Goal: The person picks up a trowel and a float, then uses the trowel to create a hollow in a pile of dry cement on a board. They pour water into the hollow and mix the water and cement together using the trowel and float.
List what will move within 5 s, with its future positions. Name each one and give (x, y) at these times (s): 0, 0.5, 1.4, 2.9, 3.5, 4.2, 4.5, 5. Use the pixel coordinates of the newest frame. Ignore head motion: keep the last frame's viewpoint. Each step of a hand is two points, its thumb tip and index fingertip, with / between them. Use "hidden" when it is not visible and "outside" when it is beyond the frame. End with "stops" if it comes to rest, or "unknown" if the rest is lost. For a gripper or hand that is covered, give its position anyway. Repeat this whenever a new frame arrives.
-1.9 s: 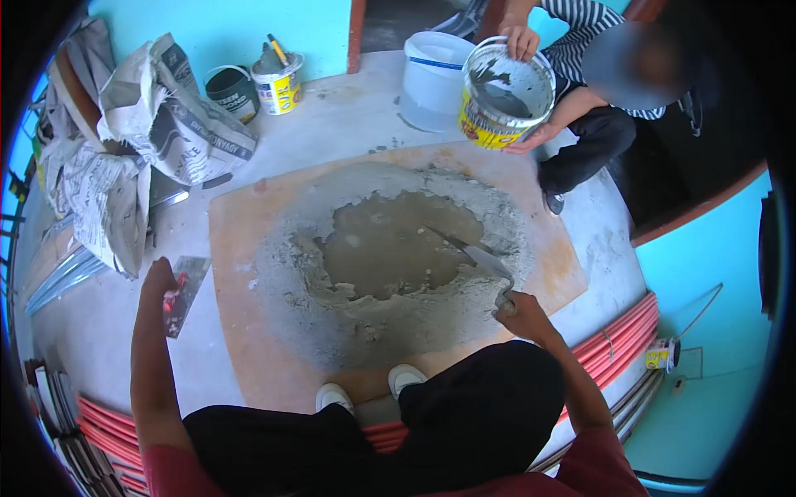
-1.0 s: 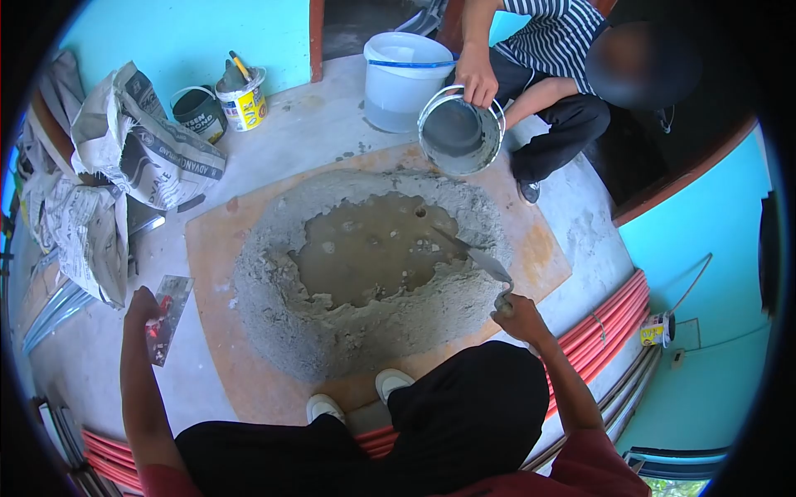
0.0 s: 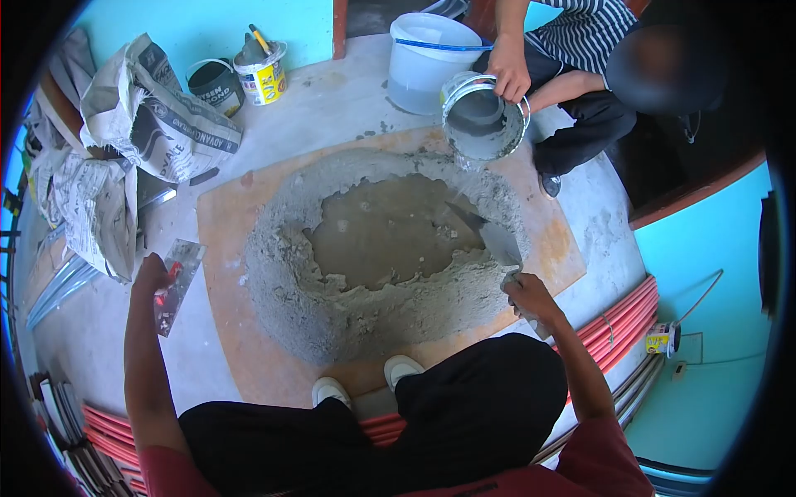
pointed masonry trowel: (501, 246) (515, 251) (519, 250) (509, 254) (409, 182) (390, 174) (379, 191) (364, 195)
left hand: (173, 280)/(156, 272) (171, 276)/(159, 272) (167, 283)/(157, 279) (165, 283)/(156, 279) (162, 289)/(155, 289) stops
right hand: (506, 287)/(511, 297) (519, 288)/(521, 296) (520, 284)/(510, 284) (505, 293)/(506, 297) (426, 222)/(433, 215) (423, 210)/(423, 203) (415, 221)/(413, 216) (400, 227)/(397, 220)

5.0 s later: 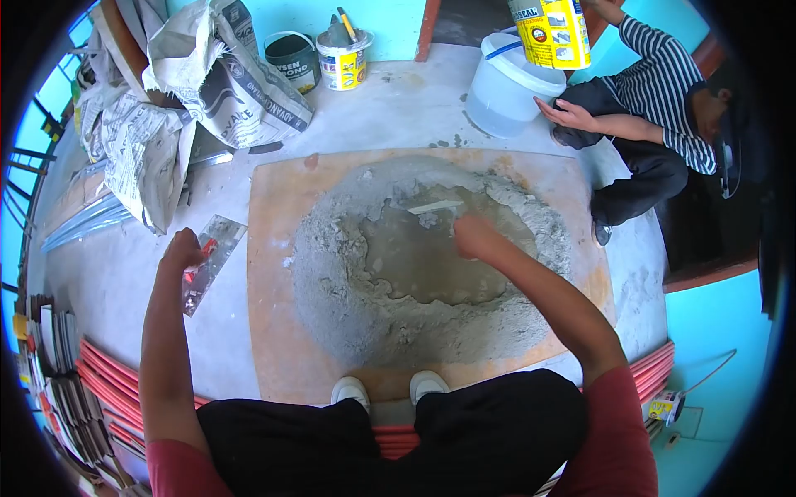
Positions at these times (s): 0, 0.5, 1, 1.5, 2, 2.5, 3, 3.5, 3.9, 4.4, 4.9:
pointed masonry trowel: (437, 207) (415, 218) (400, 242) (413, 259) (430, 280) (448, 288) (466, 289) (490, 292) (506, 273) (525, 262) (530, 271)
right hand: (466, 247)/(464, 239) (453, 254)/(450, 246) (452, 261)/(449, 257) (465, 257)/(461, 257) (481, 268)/(470, 269) (495, 264)/(493, 266) (506, 265)/(504, 267) (532, 270)/(518, 272) (544, 251)/(542, 255) (564, 243)/(558, 245) (563, 245)/(560, 249)

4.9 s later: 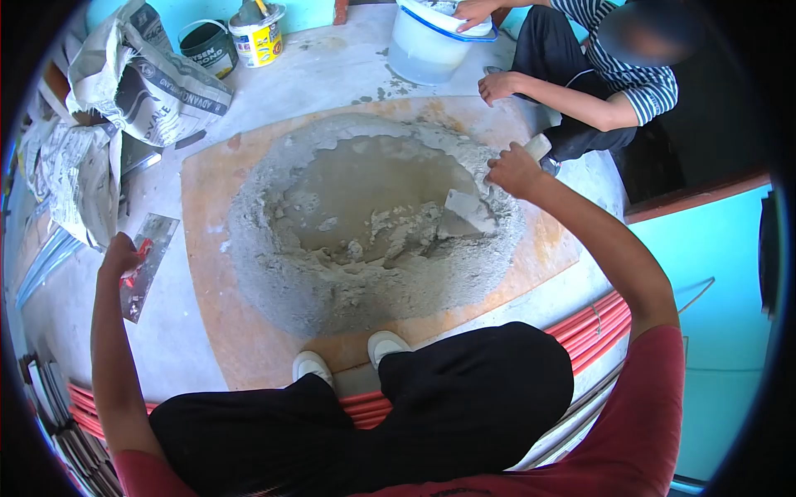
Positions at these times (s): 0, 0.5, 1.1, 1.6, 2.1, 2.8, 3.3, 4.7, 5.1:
pointed masonry trowel: (469, 211) (485, 206) (496, 207) (501, 193) (491, 184) (493, 164) (489, 163) (472, 210) (453, 209)
right hand: (500, 179)/(498, 184) (515, 177)/(516, 183) (542, 195)/(530, 192) (538, 194)/(535, 193) (528, 187)/(524, 182) (534, 164)/(531, 162) (529, 160)/(524, 157) (518, 224)/(515, 217) (496, 224)/(493, 217)

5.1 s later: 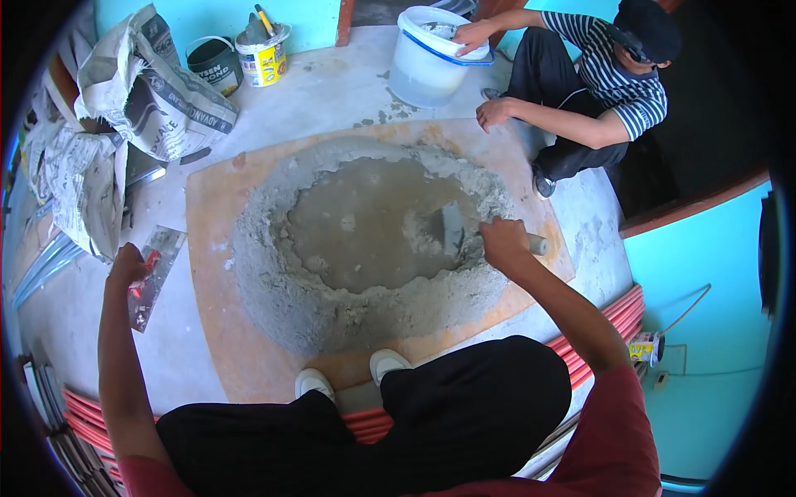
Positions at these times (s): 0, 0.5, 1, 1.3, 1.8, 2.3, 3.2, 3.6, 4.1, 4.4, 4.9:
pointed masonry trowel: (453, 230) (473, 245) (479, 247) (452, 254) (463, 254) (413, 256) (419, 233) (451, 270) (456, 242) (466, 263) (417, 258)
right hand: (493, 244)/(490, 237) (508, 255)/(507, 250) (514, 259)/(513, 253) (494, 264)/(493, 260) (506, 271)/(501, 264) (440, 288)/(445, 279) (437, 266)/(450, 267) (481, 298)/(493, 288) (470, 274)/(479, 282) (489, 285)/(501, 277) (444, 290)/(456, 283)

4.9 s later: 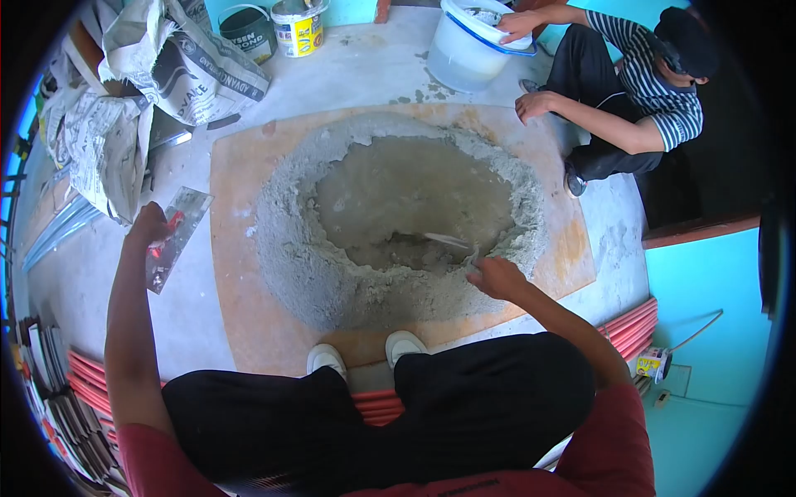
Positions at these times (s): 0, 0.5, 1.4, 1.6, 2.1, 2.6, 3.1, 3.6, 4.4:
pointed masonry trowel: (446, 241) (417, 262) (421, 217) (393, 231) (365, 230) (375, 243) (381, 248) (403, 263) (452, 246)
right hand: (470, 276)/(483, 271) (444, 293)/(458, 285) (443, 255)/(456, 252) (442, 252)/(441, 237) (413, 230)/(409, 223) (429, 237)/(417, 231) (438, 236)/(419, 235) (449, 245)/(438, 244) (499, 226)/(489, 225)

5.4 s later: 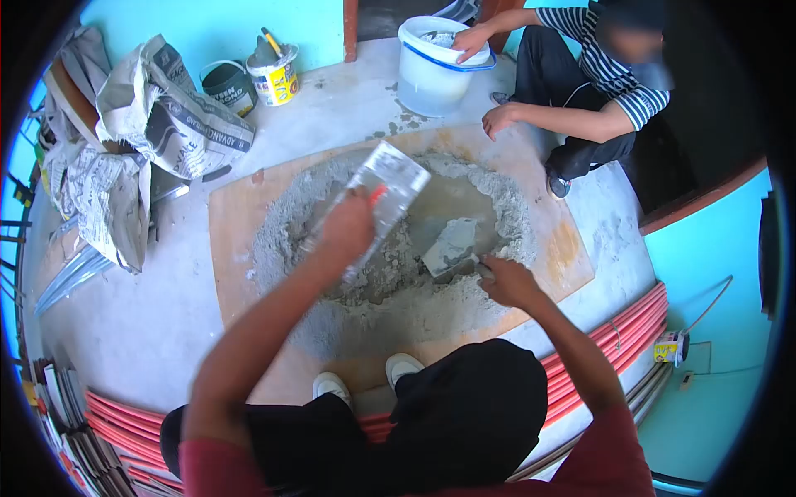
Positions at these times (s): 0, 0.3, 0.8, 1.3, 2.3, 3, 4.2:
pointed masonry trowel: (453, 247) (455, 246) (472, 246) (500, 257) (525, 195) (443, 138) (442, 217)
rectangular metal float with red handle: (369, 209) (385, 212) (391, 205) (397, 201) (333, 223) (324, 227) (398, 199)
left hand: (364, 216)/(359, 199) (391, 219)/(389, 208) (391, 214)/(384, 203) (397, 208)/(394, 201) (332, 236)/(325, 225) (322, 241)/(314, 232) (396, 209)/(395, 199)
right hand: (486, 284)/(484, 260) (485, 285)/(485, 262) (470, 291)/(463, 292) (509, 295)/(485, 299) (538, 206)/(542, 211) (470, 161)/(474, 150) (452, 250)/(450, 253)

